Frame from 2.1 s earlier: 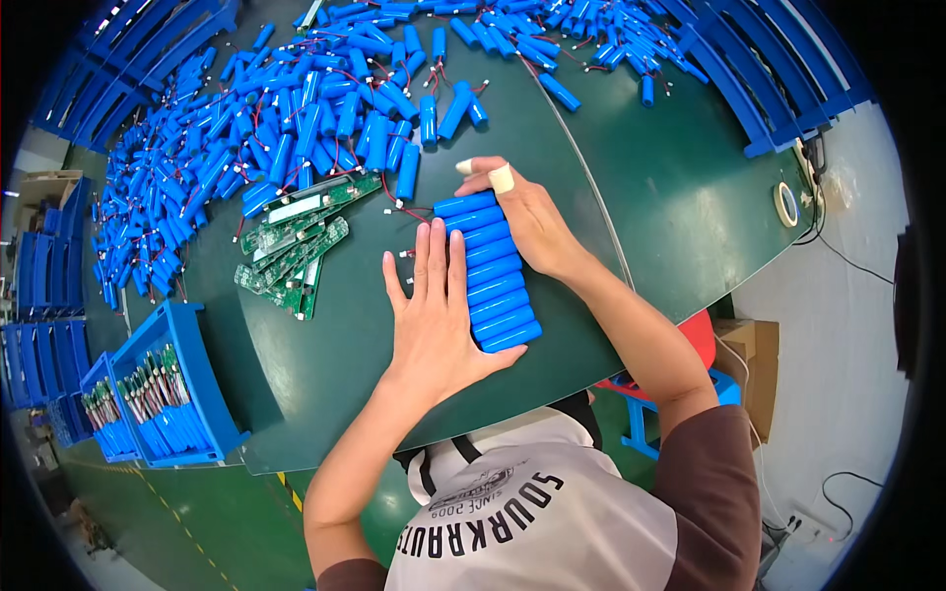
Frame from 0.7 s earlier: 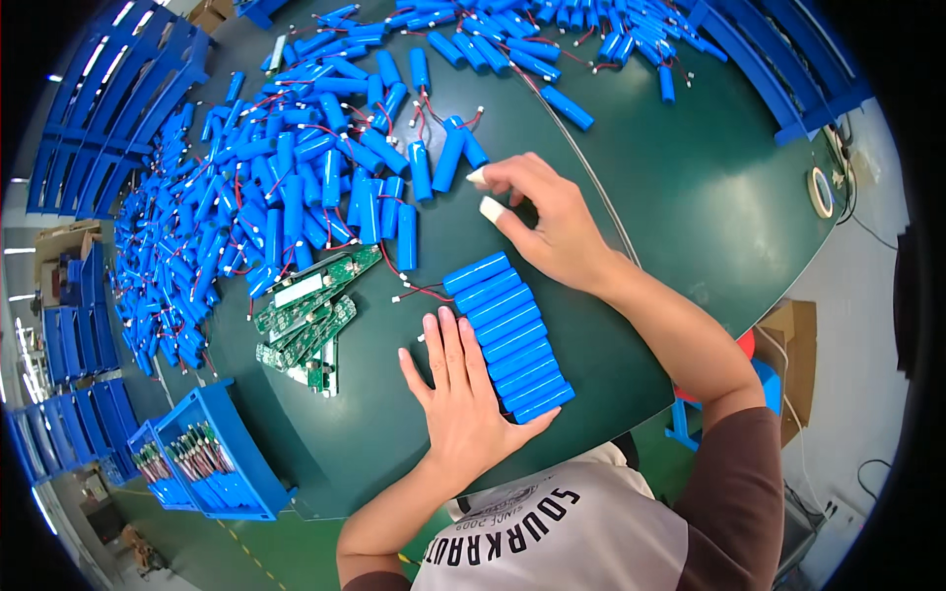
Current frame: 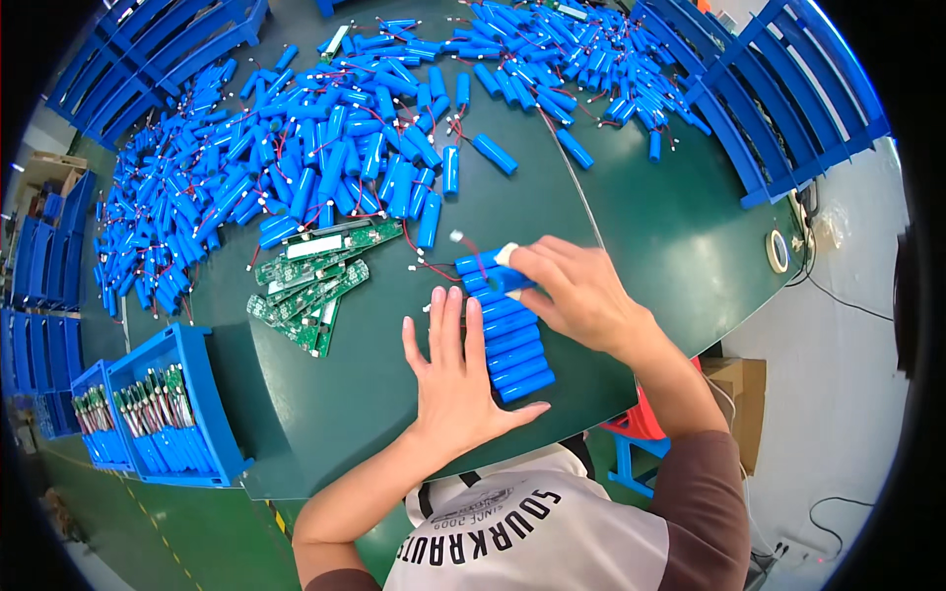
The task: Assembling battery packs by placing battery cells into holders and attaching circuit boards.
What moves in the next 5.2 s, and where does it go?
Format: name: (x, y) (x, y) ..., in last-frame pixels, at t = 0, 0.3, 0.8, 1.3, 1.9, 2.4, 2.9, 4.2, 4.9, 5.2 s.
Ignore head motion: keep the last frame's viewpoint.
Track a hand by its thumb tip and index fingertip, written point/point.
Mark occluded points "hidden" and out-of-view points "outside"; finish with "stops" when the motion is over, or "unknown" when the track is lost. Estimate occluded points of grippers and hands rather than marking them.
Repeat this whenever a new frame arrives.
row of blue battery cells: (508, 334) (508, 334) (508, 334) (507, 312) stops
blue battery cell with wire: (510, 278) (502, 317) (484, 234) (480, 249) (478, 240) stops
left hand: (536, 393)/(473, 302) (464, 340)/(456, 309) (463, 326)/(452, 293) (532, 411)/(533, 339) (426, 529)/(424, 528) (471, 527)/(462, 514) (470, 537)/(454, 520) (473, 544)/(456, 533) (451, 523)/(456, 519) (465, 533)/(457, 537)
right hand: (517, 283)/(508, 247) (525, 319)/(524, 313) (515, 230)/(485, 216) (507, 244)/(474, 227) (590, 425)/(578, 417) (516, 494)/(496, 488) (505, 508)/(467, 507) (472, 519)/(446, 525) (454, 515)/(428, 522) (458, 521)/(430, 527)

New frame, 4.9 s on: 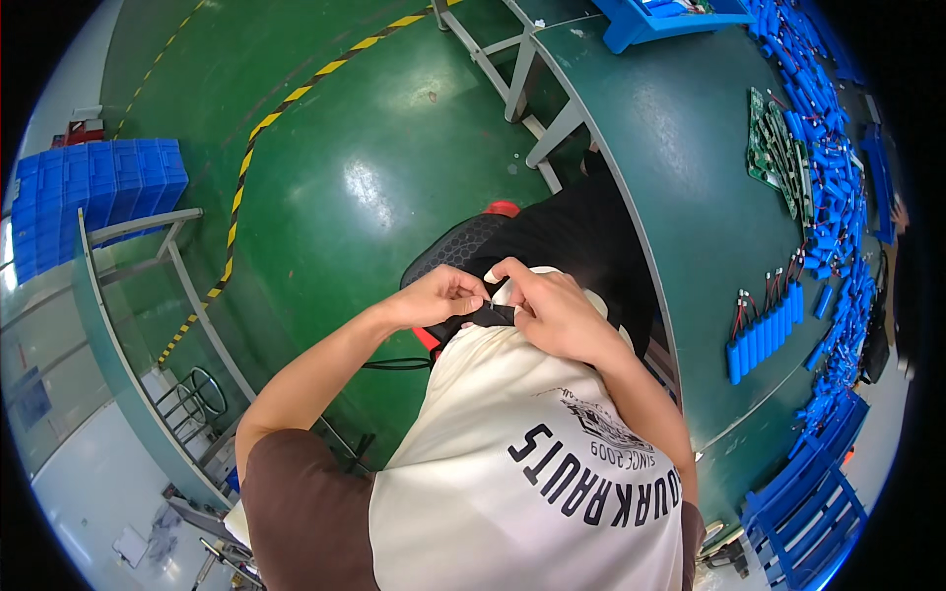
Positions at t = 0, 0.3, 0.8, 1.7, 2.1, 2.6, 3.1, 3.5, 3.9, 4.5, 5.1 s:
left hand: (481, 303)/(485, 308) (481, 327)/(471, 319) (478, 336)/(478, 310) (488, 331)/(473, 318) (475, 332)/(472, 310) (482, 332)/(473, 308) (481, 338)/(459, 317) (482, 338)/(490, 311) (480, 338)/(487, 314) (481, 334)/(487, 308) (479, 331)/(488, 307)
right hand: (525, 312)/(500, 280) (522, 319)/(502, 286) (513, 321)/(493, 300) (551, 302)/(535, 279) (500, 235)/(488, 228) (511, 229)/(505, 204) (522, 334)/(515, 324) (530, 328)/(529, 314) (510, 325)/(497, 292) (505, 315)/(496, 295) (509, 326)/(495, 311)

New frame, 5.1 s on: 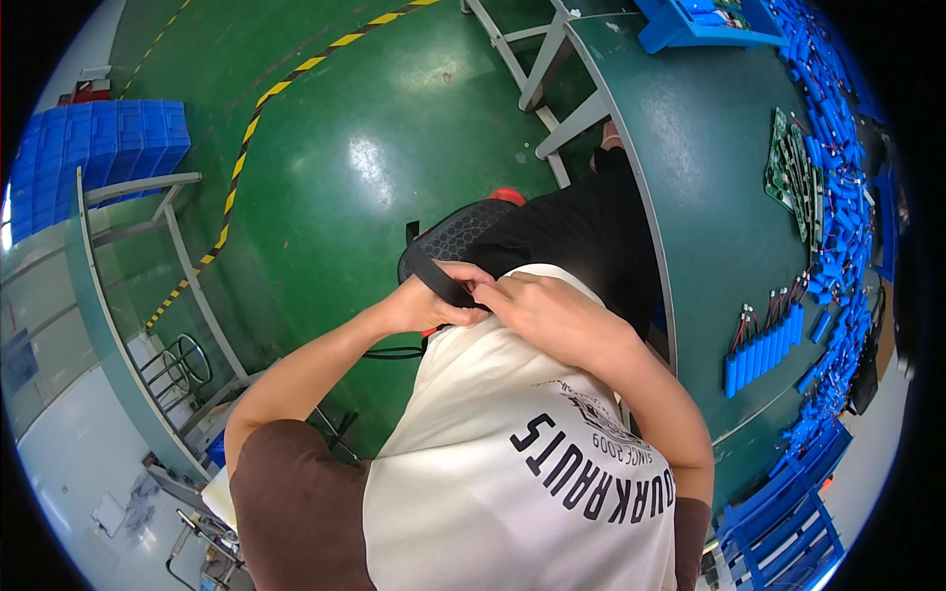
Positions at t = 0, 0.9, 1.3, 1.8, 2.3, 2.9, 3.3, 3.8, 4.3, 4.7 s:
left hand: (477, 318)/(488, 294) (479, 320)/(480, 300) (474, 324)/(477, 303) (480, 307)/(485, 289) (493, 314)/(494, 296) (490, 321)/(492, 299) (499, 327)/(507, 309) (467, 319)/(487, 291) (385, 339)/(397, 319) (334, 336)/(346, 330)
right hand: (509, 317)/(496, 300) (521, 308)/(518, 297) (541, 313)/(546, 288) (553, 344)/(566, 305) (544, 324)/(556, 292) (563, 324)/(584, 301) (575, 325)/(577, 318) (576, 348)/(591, 329) (552, 445)/(571, 428) (534, 455)/(529, 442)

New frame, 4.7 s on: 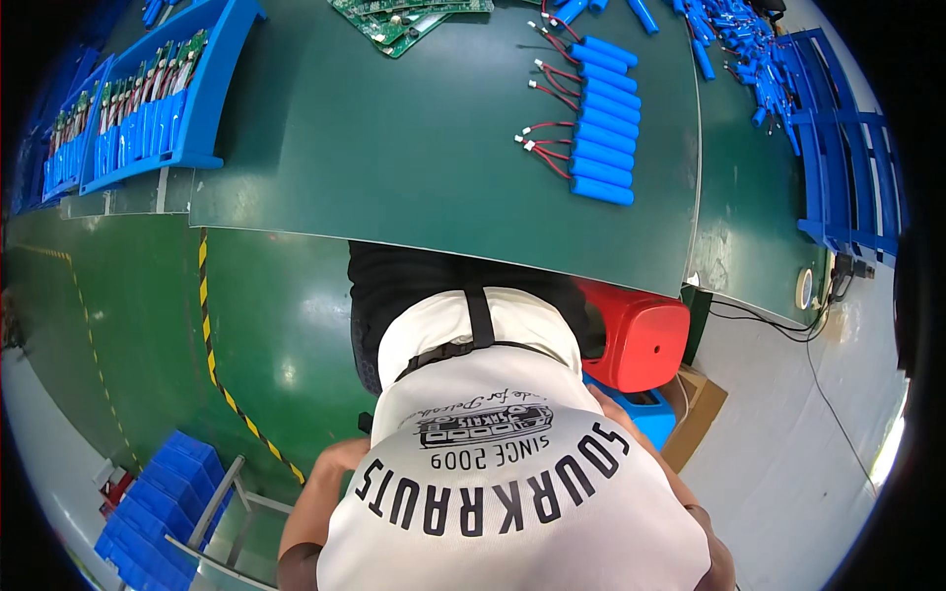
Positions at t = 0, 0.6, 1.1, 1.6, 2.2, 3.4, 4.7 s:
left hand: (389, 469)/(396, 456) (377, 431)/(374, 391) (375, 414)/(362, 398) (400, 386)/(380, 388) (431, 360)/(413, 359) (366, 302)/(373, 278) (554, 220)/(572, 185)
right hand: (584, 402)/(576, 392) (483, 310)/(475, 269) (558, 357)/(554, 331) (540, 346)/(520, 317) (604, 351)/(602, 335) (610, 306)/(600, 274) (651, 69)/(652, 61)

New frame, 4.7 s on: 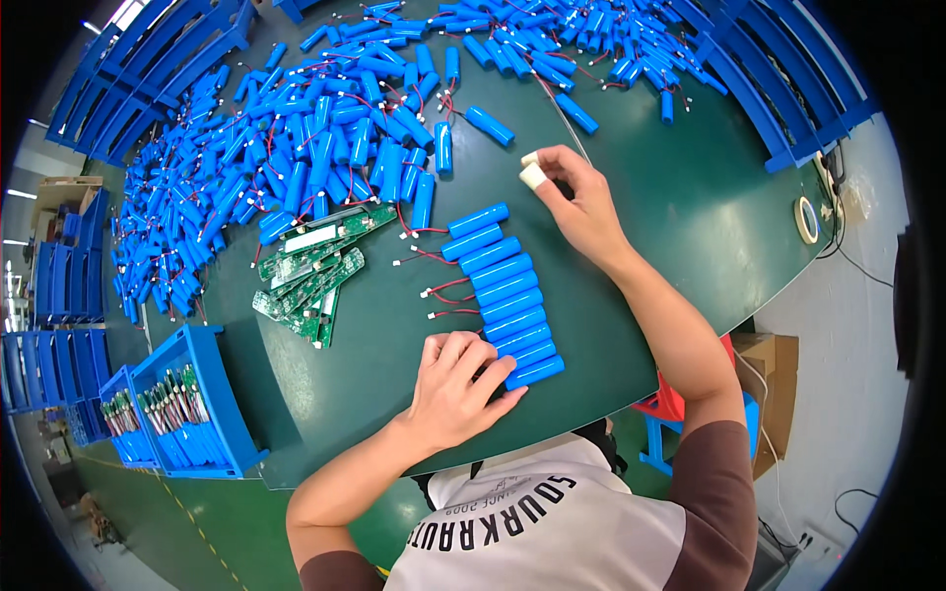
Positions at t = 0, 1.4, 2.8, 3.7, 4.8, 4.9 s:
row of blue battery cells: (507, 295) (506, 301) (533, 267) (517, 254) stops
blue battery cell with wire: (477, 220) (477, 220) (500, 190) stops
blue battery cell with wire: (537, 372) (522, 376) (560, 332) (574, 303) (555, 325) (553, 326)
blue battery cell with wire: (531, 356) (519, 361) (552, 315) hidden (550, 314) (550, 314)
green circuit board with white label: (318, 236) (318, 236) (318, 236) (318, 240) (408, 373) (408, 373)
right hand: (531, 176)/(529, 162) (543, 289)/(527, 232) (514, 165)/(485, 152) (517, 344)/(512, 332) (514, 323)/(510, 313) (513, 330)/(510, 317)

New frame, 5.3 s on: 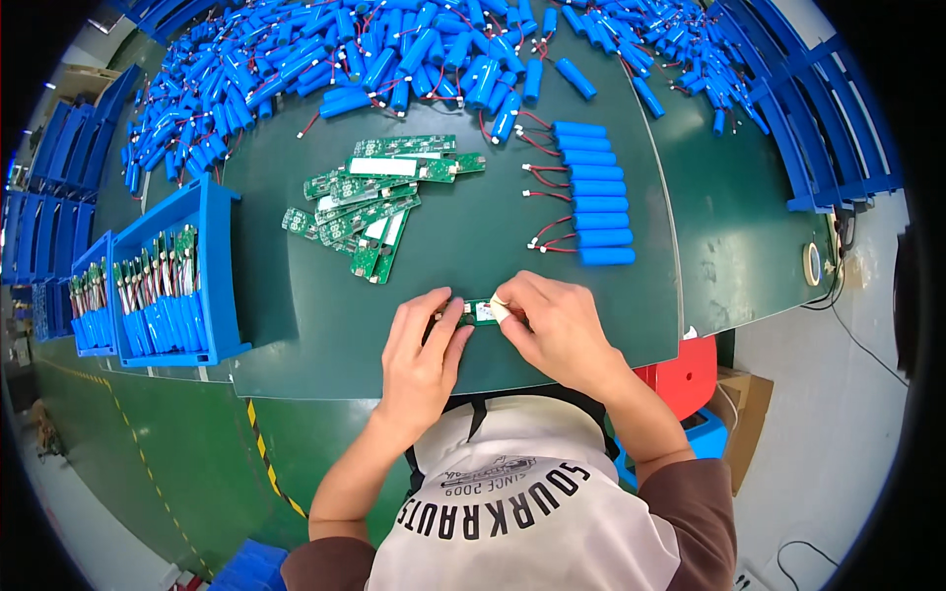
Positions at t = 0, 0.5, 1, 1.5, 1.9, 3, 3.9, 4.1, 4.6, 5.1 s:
blue battery cell with wire: (606, 256) (606, 256) (606, 256) (588, 259) (596, 256) (614, 247) hidden hidden hidden (555, 286)
green circuit board with white label: (399, 168) (399, 168) (399, 168) (412, 170) (426, 197) (467, 282) (465, 296) (466, 296) (467, 295) (486, 299)
left hand: (461, 330)/(465, 307) (459, 332)/(464, 314) (463, 330)/(467, 316) (409, 179)/(407, 155) (403, 185)/(391, 169) (434, 256)/(433, 242) (455, 326)/(463, 298) (457, 324)/(465, 297) (458, 322)/(464, 295) (410, 227)/(405, 198)
right hand: (506, 316)/(509, 304) (502, 317)/(496, 307) (494, 317)/(493, 307) (575, 257)/(576, 240) (559, 262)/(557, 250) (583, 230)/(578, 217) (490, 291)/(498, 286) (493, 295)/(498, 290) (494, 296)/(490, 285) (592, 246)/(578, 227)

